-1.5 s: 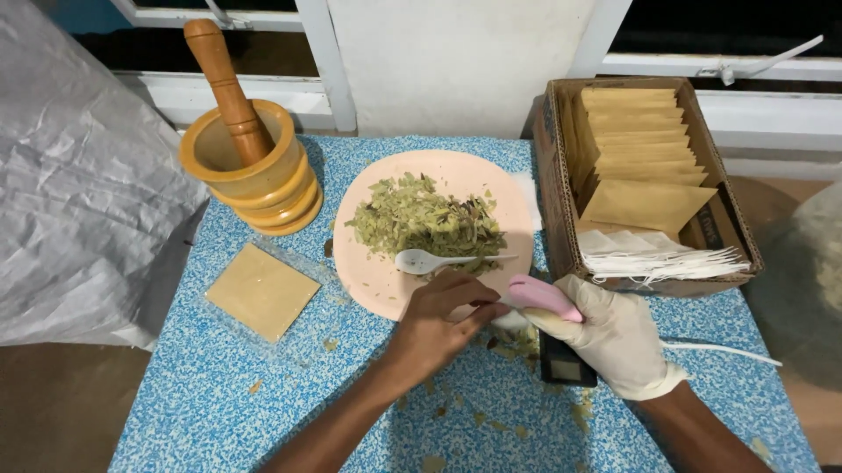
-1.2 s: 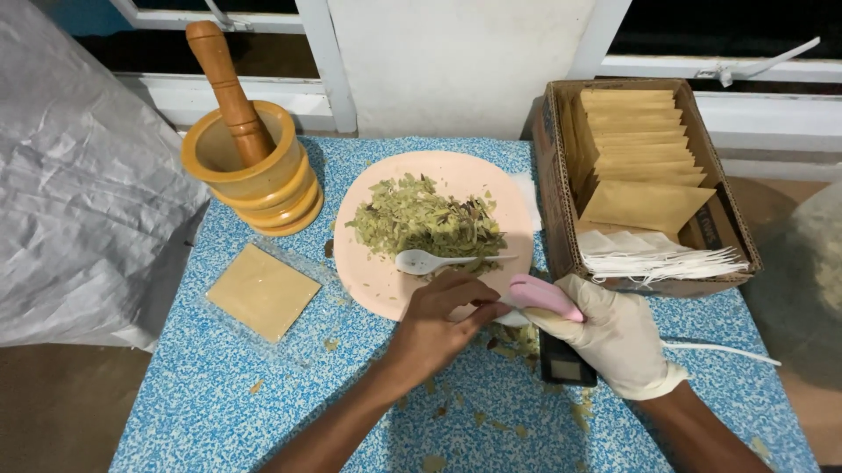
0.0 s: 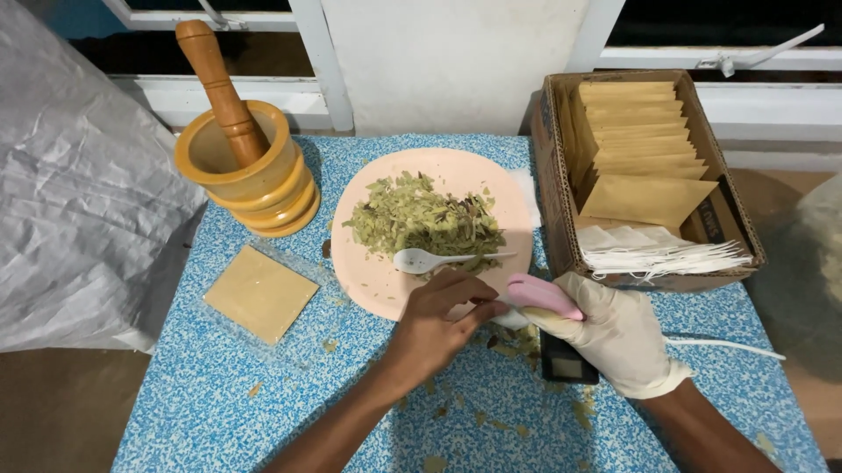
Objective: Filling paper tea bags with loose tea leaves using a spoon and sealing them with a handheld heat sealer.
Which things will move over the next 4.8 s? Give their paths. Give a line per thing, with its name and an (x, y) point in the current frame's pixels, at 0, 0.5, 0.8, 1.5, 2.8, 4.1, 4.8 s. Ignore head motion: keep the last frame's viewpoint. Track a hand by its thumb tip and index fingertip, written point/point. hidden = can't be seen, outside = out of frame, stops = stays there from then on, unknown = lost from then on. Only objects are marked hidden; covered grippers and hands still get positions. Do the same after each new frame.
pink handheld heat sealer: (546, 297) (545, 296) (546, 296) (548, 294) (546, 295) (676, 368) (701, 380)
filled white tea bag: (510, 315) (509, 318) (509, 321) (511, 314) (509, 318) (509, 274) (499, 278)
left hand: (502, 315)/(498, 297) (499, 314)/(495, 295) (501, 304)/(498, 291) (499, 304)/(496, 294) (501, 304)/(497, 293) (486, 288)/(487, 272) (502, 293)/(474, 235)
right hand: (536, 323)/(566, 301) (531, 322)/(571, 301) (533, 311)/(557, 297) (533, 308)/(557, 295) (533, 306)/(557, 299) (626, 384)/(668, 302) (505, 304)/(491, 280)

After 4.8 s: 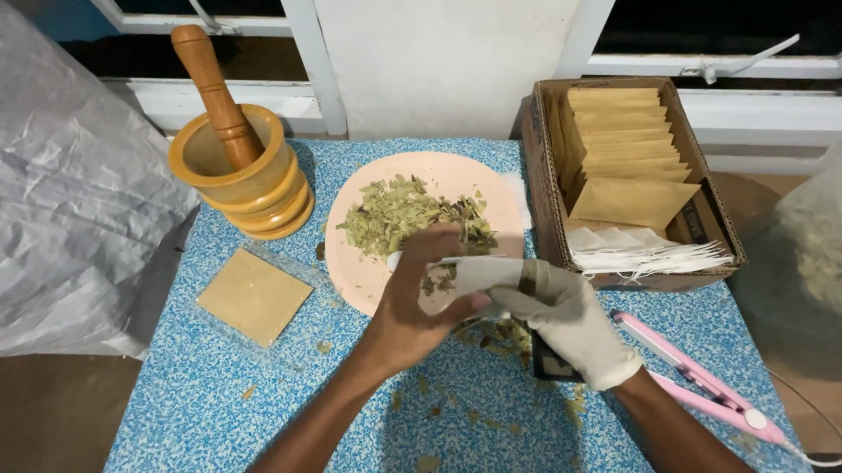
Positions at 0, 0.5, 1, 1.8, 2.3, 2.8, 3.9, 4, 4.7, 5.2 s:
filled white tea bag: (489, 280) (472, 286) (415, 233) (422, 235) (417, 233) (420, 239) (445, 278) (446, 279) (458, 280) (464, 283)
brown paper envelope: (254, 296) (254, 296) (254, 296) (254, 296) (254, 293) (324, 343) (474, 311) (476, 312) (476, 338) (472, 337)
left hand: (492, 294)/(464, 237) (477, 285)/(477, 284) (422, 241)/(421, 234) (430, 239)/(430, 235) (423, 238)/(423, 237) (424, 244)/(421, 240) (460, 293)/(451, 293) (460, 291)/(447, 293) (471, 302)/(468, 291) (471, 298)/(462, 298)
right hand: (495, 305)/(481, 282) (478, 309)/(483, 285) (395, 313)/(379, 310) (414, 317)/(404, 317) (371, 354)/(362, 352) (397, 354)/(386, 350) (507, 299)/(498, 275) (510, 299)/(504, 282) (507, 303)/(505, 283) (503, 309)/(500, 285)

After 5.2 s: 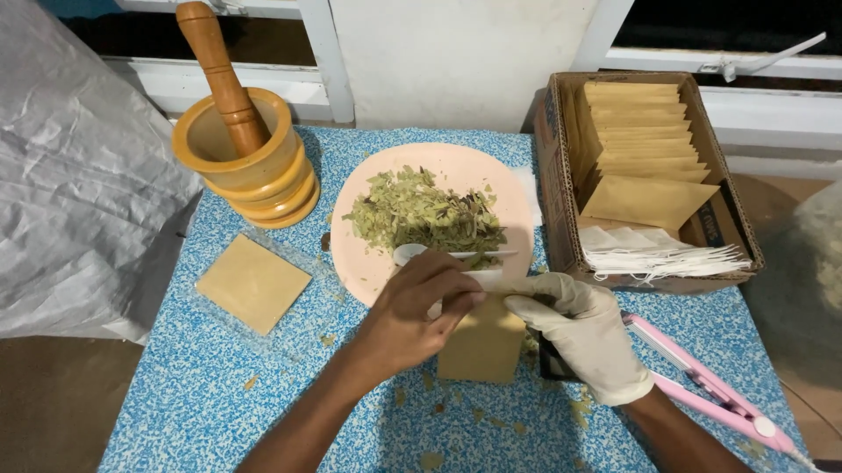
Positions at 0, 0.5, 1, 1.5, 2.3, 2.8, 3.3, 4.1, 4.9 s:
filled white tea bag: (474, 281) (479, 283) (490, 289) (489, 294) (488, 284) (480, 285) (485, 278) (448, 264) (455, 272)
brown paper envelope: (482, 336) (481, 336) (491, 348) (489, 349) (484, 358) (474, 349) (475, 339) (479, 335) (479, 303)
left hand: (480, 296)/(471, 297) (481, 301)/(481, 303) (478, 311)/(487, 307) (486, 317)/(494, 307) (488, 308)/(492, 298) (481, 298)/(480, 300) (478, 305)/(479, 300) (458, 269)/(458, 270) (463, 274)/(463, 285)
right hand: (512, 308)/(509, 284) (515, 289)/(507, 294) (515, 300)/(505, 300) (515, 313)/(501, 307) (513, 312)/(512, 318) (500, 314)/(513, 333) (497, 308)/(492, 320) (526, 302)/(523, 309) (509, 294)/(510, 276)

